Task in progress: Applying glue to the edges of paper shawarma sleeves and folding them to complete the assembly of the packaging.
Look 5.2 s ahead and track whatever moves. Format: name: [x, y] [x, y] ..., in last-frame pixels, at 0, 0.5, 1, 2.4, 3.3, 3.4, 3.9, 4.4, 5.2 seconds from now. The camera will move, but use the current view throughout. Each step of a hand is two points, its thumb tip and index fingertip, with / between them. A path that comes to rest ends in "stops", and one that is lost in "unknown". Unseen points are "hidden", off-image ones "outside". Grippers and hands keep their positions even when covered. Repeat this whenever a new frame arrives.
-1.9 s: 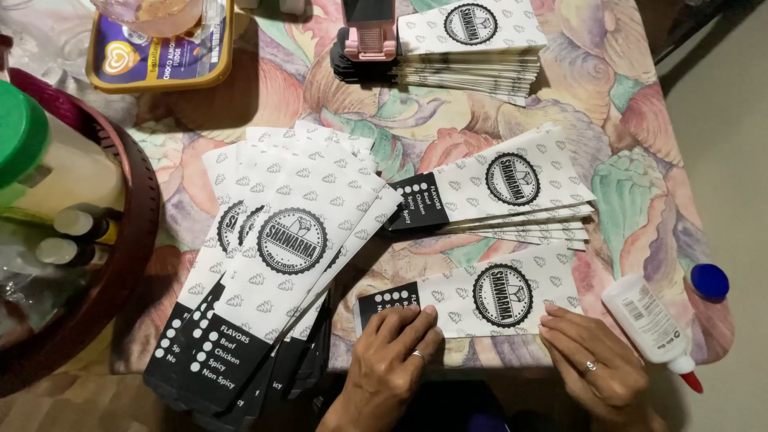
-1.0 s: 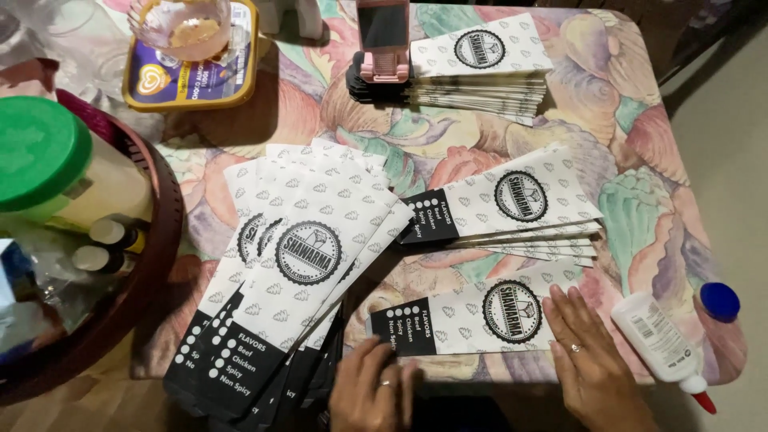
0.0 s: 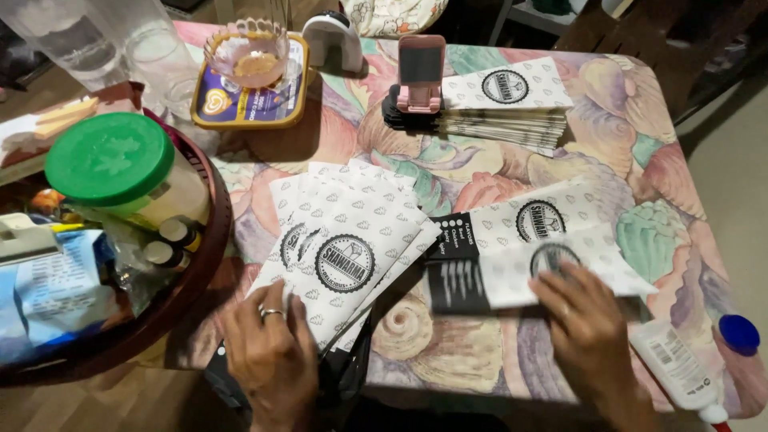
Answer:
white glue bottle with red nozzle: [676, 368] [667, 369] [684, 387] [473, 369] [690, 380] [675, 361] [689, 358] [671, 337] [655, 389]
black and white shawarma sleeve: [532, 275] [516, 327] [523, 325] [520, 325] [507, 354] [508, 373] [330, 266] [323, 269] [323, 269]
black and white shawarma sleeve: [514, 224] [514, 224] [514, 224] [514, 224] [514, 224] [514, 224] [512, 229] [516, 329] [514, 334]
left hand: [293, 294]/[279, 281] [463, 349]/[473, 336] [451, 343]/[458, 325] [460, 316]/[439, 333] [459, 378]/[462, 375] [457, 378]/[455, 388] [293, 310]/[275, 293] [451, 356]/[474, 331] [425, 329]/[444, 326]
right hand: [562, 308]/[536, 281] [657, 376]/[695, 327] [679, 394]/[715, 379] [461, 387]/[483, 354] [688, 355]/[697, 344] [662, 341]/[690, 321] [530, 271]/[525, 239] [665, 361]/[672, 327] [653, 394]/[697, 409]

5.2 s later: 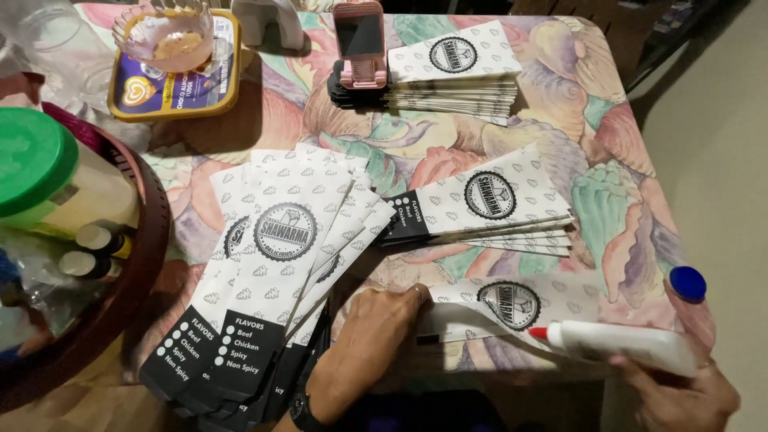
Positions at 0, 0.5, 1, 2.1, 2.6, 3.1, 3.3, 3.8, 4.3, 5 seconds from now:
white glue bottle with red nozzle: [618, 344] [615, 344] [672, 348] [656, 354] [648, 336] [648, 318] [649, 306] stops
black and white shawarma sleeve: [480, 307] [481, 296] [483, 300] [477, 299] [481, 297] [475, 302] [474, 299] [476, 297] [461, 319] [461, 323]
left hand: [391, 312]/[410, 307] [426, 312]/[417, 315] [422, 310]/[415, 311] [422, 308]/[419, 310] [422, 314]/[421, 307] [416, 338]/[437, 329] [426, 342]/[442, 328] [444, 356]/[446, 327] [438, 351]/[412, 344] [448, 357]/[455, 300]
right hand: [617, 349]/[657, 358] [607, 346]/[646, 353] [663, 364]/[710, 342] [662, 360]/[671, 344] [651, 338]/[683, 331] [662, 312]/[698, 283] [572, 337]/[566, 315] [546, 364]/[550, 316] [577, 332]/[579, 314] [507, 398]/[491, 340]

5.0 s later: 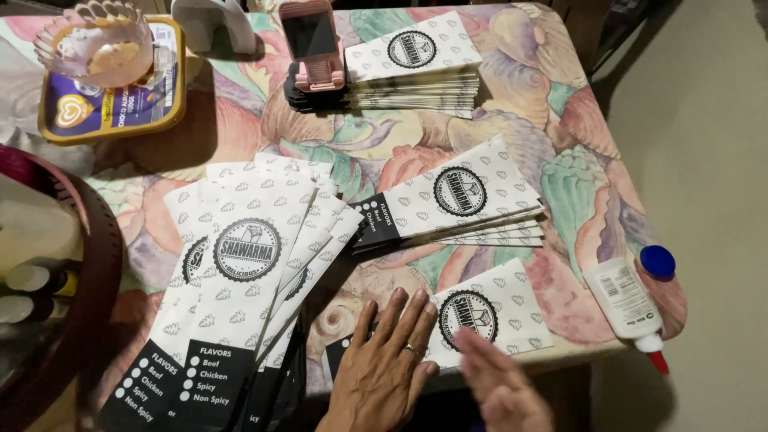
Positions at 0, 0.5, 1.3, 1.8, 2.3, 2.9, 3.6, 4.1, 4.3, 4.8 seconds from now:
black and white shawarma sleeve: [442, 330] [421, 333] [422, 329] [419, 325] [427, 328] [443, 331] [439, 333] [446, 345] [446, 345] [435, 345]
left hand: [433, 363]/[434, 306] [418, 367]/[428, 320] [415, 365]/[426, 314] [412, 365]/[423, 314] [441, 353]/[459, 306] [460, 360]/[478, 315] [450, 373]/[466, 328] [456, 398]/[469, 344] [455, 399]/[467, 345] [439, 408]/[426, 344]
right hand: [495, 399]/[476, 340] [506, 380]/[522, 323] [564, 402]/[570, 372] unknown

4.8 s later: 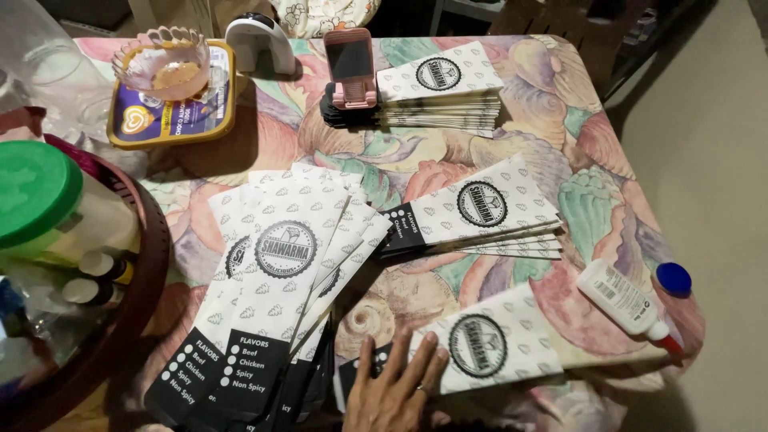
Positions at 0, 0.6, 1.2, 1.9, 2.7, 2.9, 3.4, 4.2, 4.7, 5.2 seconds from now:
white glue bottle with red nozzle: [622, 300] [622, 300] [622, 300] [683, 332] [653, 331] [626, 338] [475, 360] [592, 376] [559, 384] [641, 351]
black and white shawarma sleeve: [449, 355] [428, 346] [267, 299] stops
black and white shawarma sleeve: [457, 211] [457, 211] [471, 318] [468, 319] [478, 315] [476, 315] [468, 311] [464, 322] [466, 315] [452, 326]
left hand: [455, 413]/[443, 350] [374, 367]/[366, 322] [328, 332]/[326, 307] [436, 347]/[443, 334] [389, 330]/[415, 321] [414, 344]/[415, 318] [423, 317]/[411, 322] [413, 384]/[453, 344] [437, 381]/[454, 337] [405, 397]/[397, 359]
right hand: [551, 399]/[550, 389] [560, 327]/[558, 303] [516, 347]/[483, 328] [649, 344]/[693, 319] [649, 326]/[682, 330] [620, 337]/[658, 318] [480, 364]/[504, 340] [603, 373]/[580, 353] [563, 378]/[541, 318] [645, 339]/[656, 298]

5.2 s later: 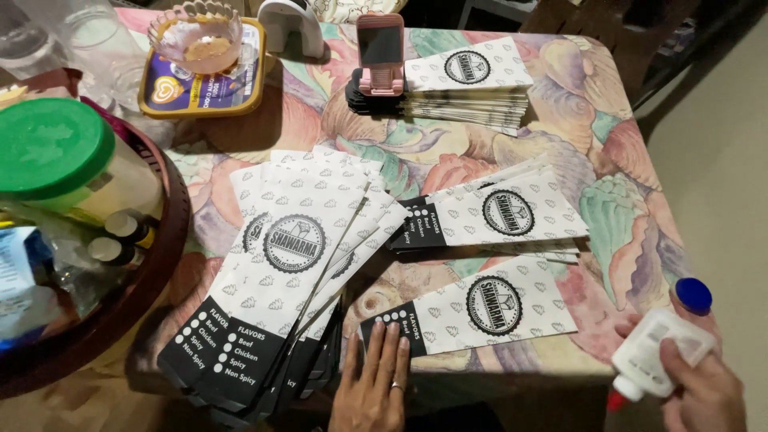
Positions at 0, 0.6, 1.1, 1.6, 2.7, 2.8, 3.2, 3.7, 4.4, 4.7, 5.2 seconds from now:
white glue bottle with red nozzle: [658, 353] [660, 315] [660, 315] [656, 320] [652, 349] [632, 347] [479, 353] [634, 354] [635, 333] stops
black and white shawarma sleeve: [466, 313] [445, 331] [286, 274] [282, 280] stops
black and white shawarma sleeve: [482, 217] [482, 217] [484, 301] [475, 314] [484, 315] [486, 313] [492, 299] [478, 314] stops
left hand: [414, 378]/[408, 340] [368, 364]/[378, 321] [298, 291]/[284, 270] [437, 343]/[449, 330] [432, 309]/[419, 315] [437, 305]/[422, 310] [437, 293]/[428, 301] [420, 349]/[432, 340] [442, 344]/[445, 324] [424, 354]/[438, 321] [444, 385]/[458, 345]
right hand: [660, 343]/[675, 305] [570, 264]/[561, 236] [525, 329]/[507, 303] [654, 341]/[683, 305] [641, 351]/[679, 340] [625, 353]/[679, 314] [467, 369]/[484, 342] [635, 367]/[678, 315] [443, 397]/[462, 335] [537, 370]/[577, 320] [524, 382]/[580, 322]

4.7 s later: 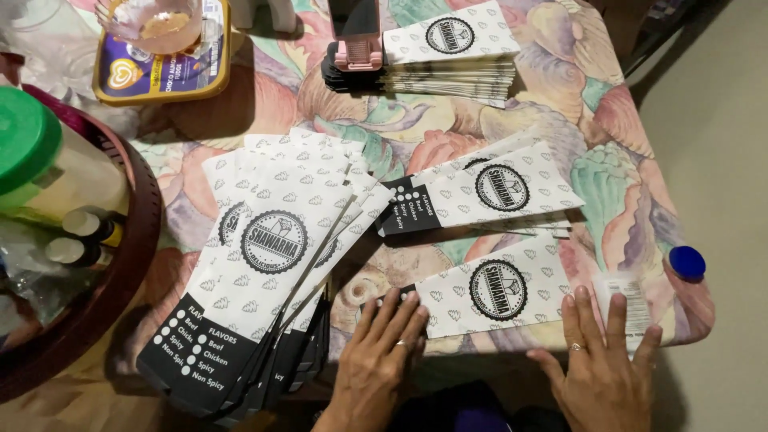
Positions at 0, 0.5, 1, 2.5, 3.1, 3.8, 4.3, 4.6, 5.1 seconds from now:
white glue bottle with red nozzle: [626, 306] [626, 306] hidden [691, 329] [674, 335] [487, 347] [643, 329] [633, 307] [631, 306]
black and white shawarma sleeve: [469, 296] [468, 299] [446, 317] [261, 267] stops
black and white shawarma sleeve: [475, 194] [475, 194] [475, 194] [484, 295] [485, 295] [484, 295] [471, 305] stops
left hand: [412, 342]/[425, 309] [434, 373]/[446, 332] [378, 365]/[370, 332] [406, 323]/[417, 313] [405, 317]/[410, 311] [426, 293]/[408, 306] [427, 337]/[434, 330] [409, 353]/[448, 327] [414, 360]/[449, 330]
right hand: [528, 351]/[567, 298] [516, 363]/[570, 300] [593, 273]/[594, 255] [694, 334]/[701, 306] [675, 337]/[704, 327] [482, 360]/[501, 334] [641, 341]/[675, 313] [648, 303]/[672, 277] [497, 374]/[521, 316]

